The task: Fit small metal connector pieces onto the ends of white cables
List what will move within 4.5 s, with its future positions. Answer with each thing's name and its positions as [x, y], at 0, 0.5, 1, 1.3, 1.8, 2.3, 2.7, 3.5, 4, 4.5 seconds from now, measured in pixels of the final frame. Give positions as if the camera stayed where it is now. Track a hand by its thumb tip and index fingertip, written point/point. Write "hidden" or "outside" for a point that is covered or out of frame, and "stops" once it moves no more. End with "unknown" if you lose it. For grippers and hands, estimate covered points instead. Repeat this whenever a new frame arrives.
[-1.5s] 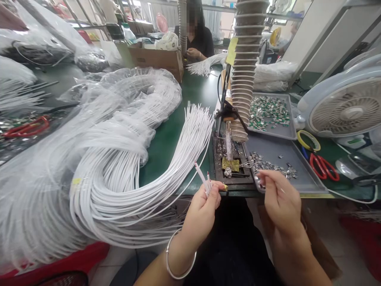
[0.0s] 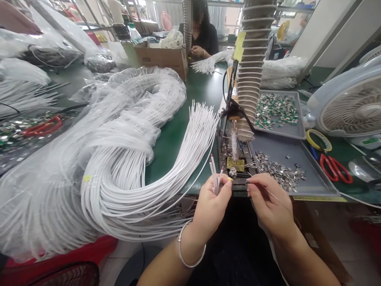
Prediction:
handful of white cables: [215, 179] [219, 180] [218, 180] [221, 184] [221, 182] [219, 176] [219, 172] [218, 167] stops
thin solder wire: [271, 193] [261, 197] [258, 200] [261, 196] [260, 195] [261, 193] [259, 191] [257, 186] [255, 185] [260, 185]
small yellow connector holder: [230, 180] [234, 183] [234, 185] [237, 186] [235, 185] [235, 179] [235, 175] stops
small metal connector: [247, 183] [238, 186] [238, 189] [240, 189] [239, 187] [239, 181] [238, 177] stops
left hand: [231, 180]/[228, 186] [236, 185]/[233, 191] [236, 185]/[232, 190] [240, 189]/[234, 196] [236, 187]/[234, 191] [235, 180]/[231, 187] [236, 177]/[231, 183] [235, 172]/[230, 177] stops
right hand: [251, 185]/[246, 185] [243, 188]/[238, 189] [242, 192]/[237, 192] [244, 189]/[240, 190] [250, 191]/[241, 180] [253, 191]/[245, 186] [251, 188]/[244, 184] [250, 183]/[242, 178] [247, 183]/[240, 178] [252, 184]/[245, 179]

